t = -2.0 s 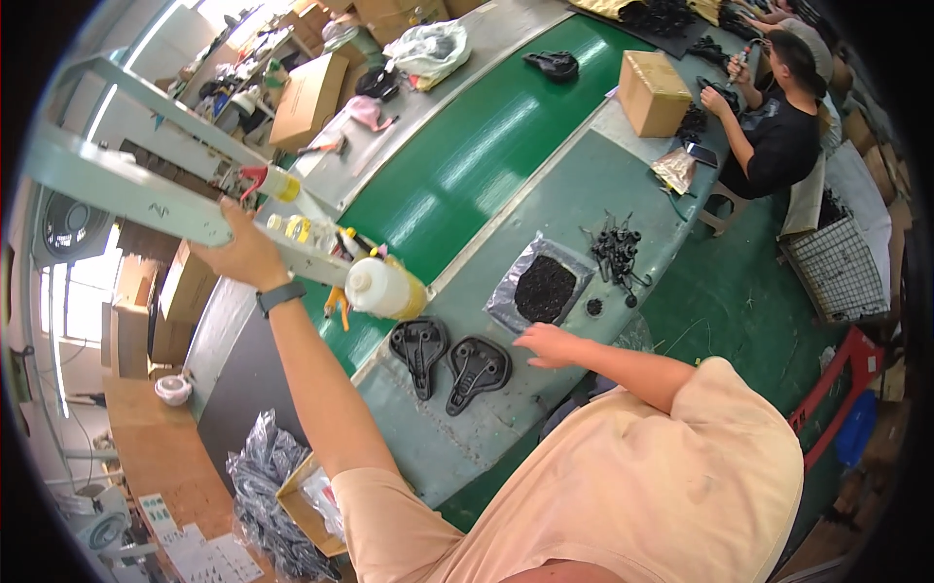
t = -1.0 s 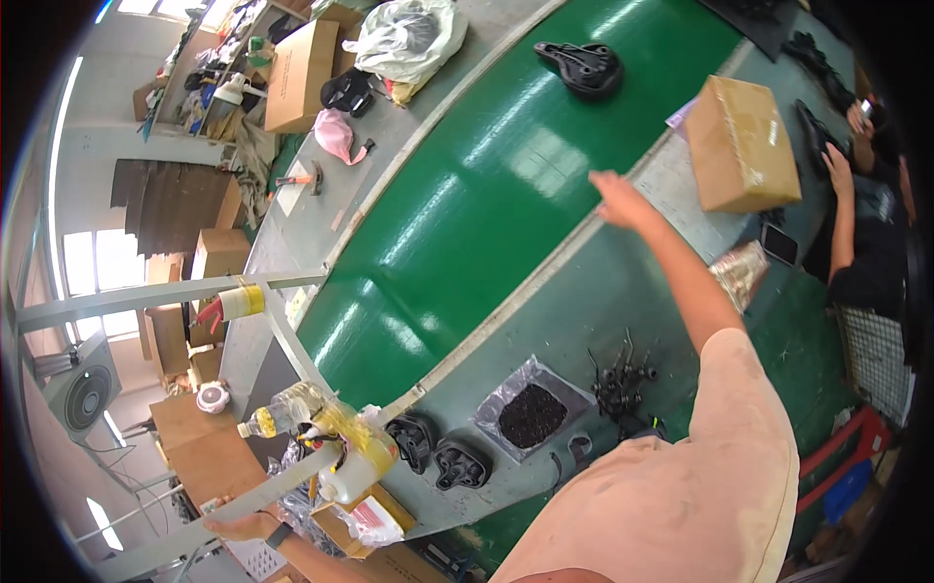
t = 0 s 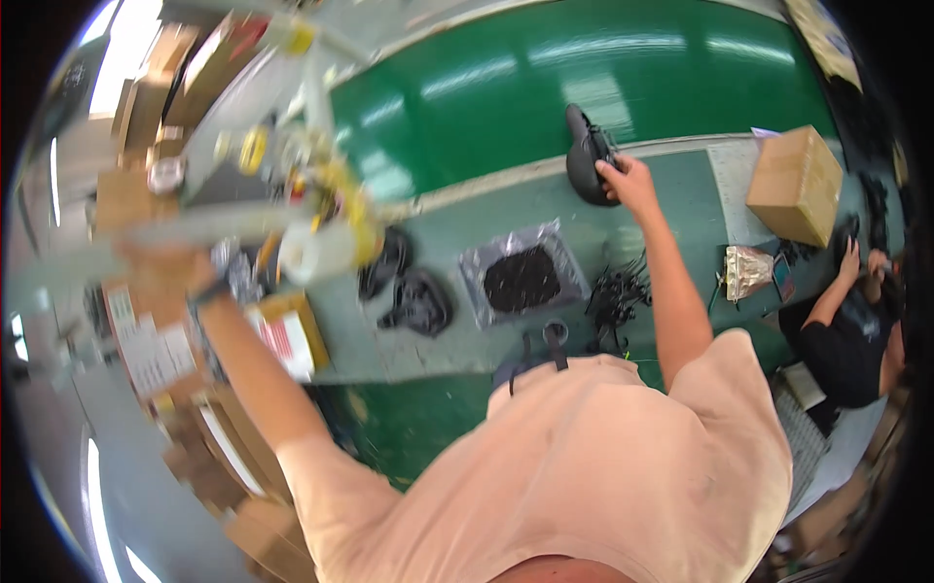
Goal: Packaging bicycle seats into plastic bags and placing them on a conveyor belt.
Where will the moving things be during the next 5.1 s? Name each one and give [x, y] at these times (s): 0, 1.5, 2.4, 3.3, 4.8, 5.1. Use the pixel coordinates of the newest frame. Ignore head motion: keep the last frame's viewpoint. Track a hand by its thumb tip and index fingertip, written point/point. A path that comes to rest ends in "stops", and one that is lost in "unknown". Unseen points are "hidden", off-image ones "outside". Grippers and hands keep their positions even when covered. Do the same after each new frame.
black bicycle seat: [590, 160] [478, 315] stops
brown foil snack pouch: [749, 271] [756, 262] [703, 469] [650, 492] [642, 470] [637, 493]
left hand: [132, 236]/[139, 227] [492, 346]/[478, 331] [679, 430]/[676, 416] [634, 435]/[622, 437] [571, 389]/[602, 346] [568, 400]/[597, 353]
right hand: [597, 165]/[601, 162] [731, 258]/[723, 255] [694, 429]/[695, 424] [652, 451]/[661, 447] [674, 462]/[681, 455] [667, 483]/[672, 490]

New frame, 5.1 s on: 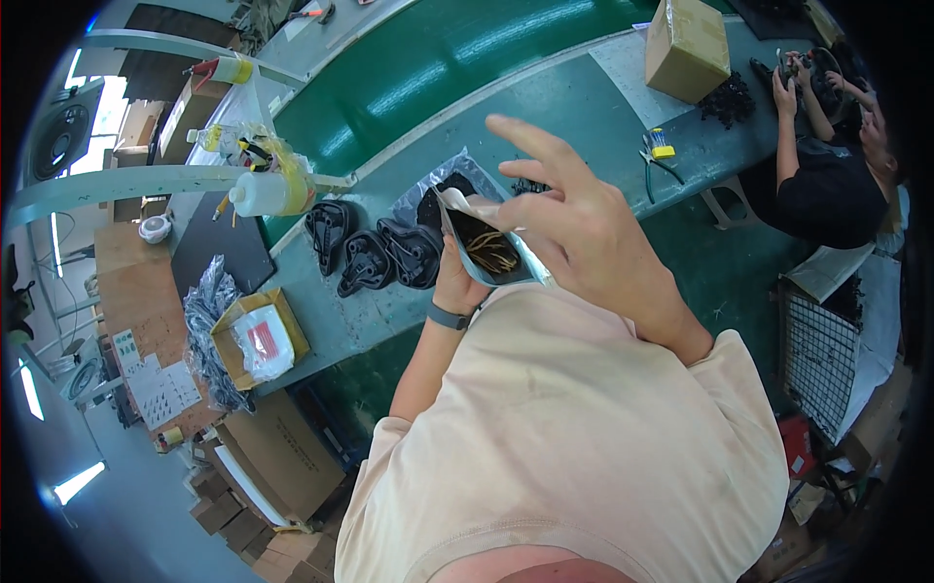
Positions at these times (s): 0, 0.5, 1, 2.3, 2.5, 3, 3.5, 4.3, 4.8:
brown foil snack pouch: [489, 240] [483, 232] [484, 228] [483, 248] [479, 250] [453, 225] [435, 236] [448, 204] [448, 231]
small brown snack piece: hidden hidden hidden hidden hidden [506, 226] outside hidden hidden
left hand: [445, 232]/[478, 200] [450, 241]/[474, 198] [463, 238]/[468, 199] [497, 243]/[503, 228] [490, 240]/[496, 224] [432, 241]/[441, 218] [418, 250]/[414, 220] [465, 253]/[462, 223] [447, 213]/[445, 199]
right hand: [518, 212]/[520, 209] [530, 251]/[527, 240] [513, 221]/[505, 210] [524, 238]/[518, 225] [524, 232]/[522, 220] [533, 224]/[526, 212] [513, 563]/[505, 575] [506, 150]/[502, 150] [474, 198]/[473, 190]

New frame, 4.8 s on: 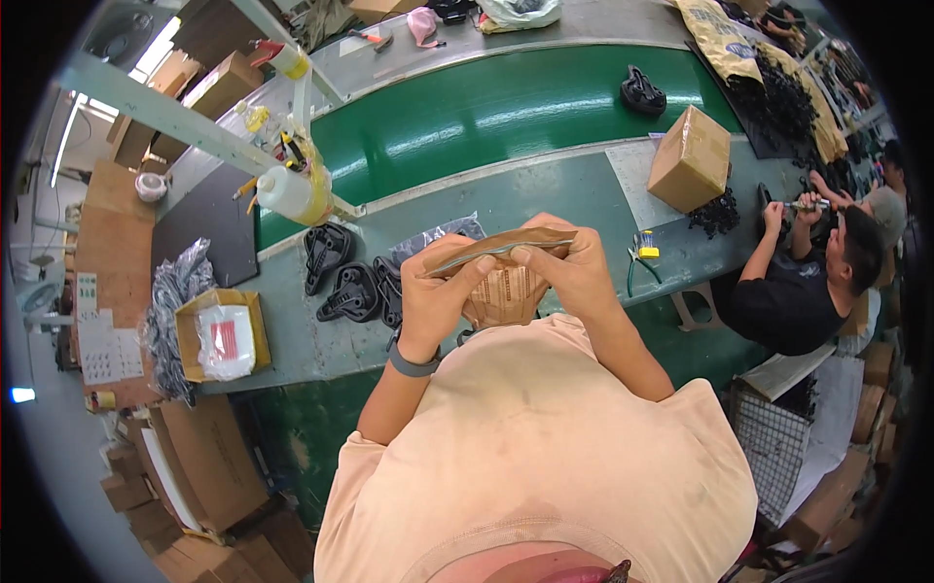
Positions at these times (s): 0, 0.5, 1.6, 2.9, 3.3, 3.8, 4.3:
brown foil snack pouch: [504, 274] [520, 266] [561, 249] [657, 180] [657, 189] stops
left hand: [490, 262]/[487, 250] [505, 252]/[502, 243] [537, 237]/[532, 219] [484, 356]/[480, 355] [490, 366]/[483, 366] [436, 391]/[429, 386] [408, 462]/[402, 459]
right hand: [517, 255]/[516, 249] [524, 252]/[523, 242] [588, 231]/[572, 229] [666, 195]/[665, 189] [669, 202]/[677, 196] [616, 250]/[616, 246] [414, 275]/[421, 259]

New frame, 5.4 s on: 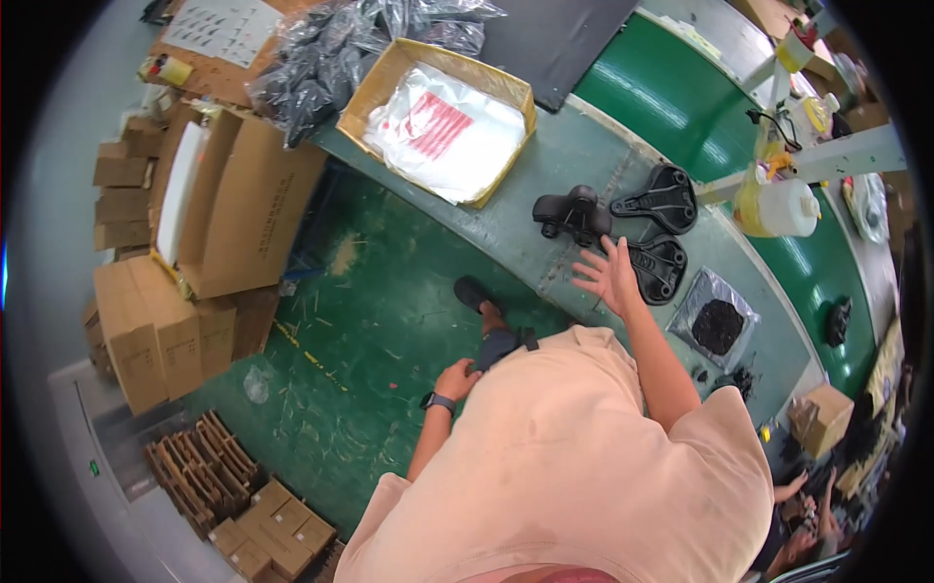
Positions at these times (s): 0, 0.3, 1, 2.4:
black bicycle seat: [574, 216] [550, 265] [563, 239] [420, 100]
clear plastic bag with red print: [442, 131] [442, 131] [442, 131] [417, 108]
left hand: [480, 371]/[471, 359] [430, 332]/[424, 320] [468, 188]/[468, 185] [413, 116]/[412, 122]
right hand: [621, 237]/[606, 237] [563, 232]/[610, 230] [544, 281]/[598, 268] [412, 150]/[434, 144]

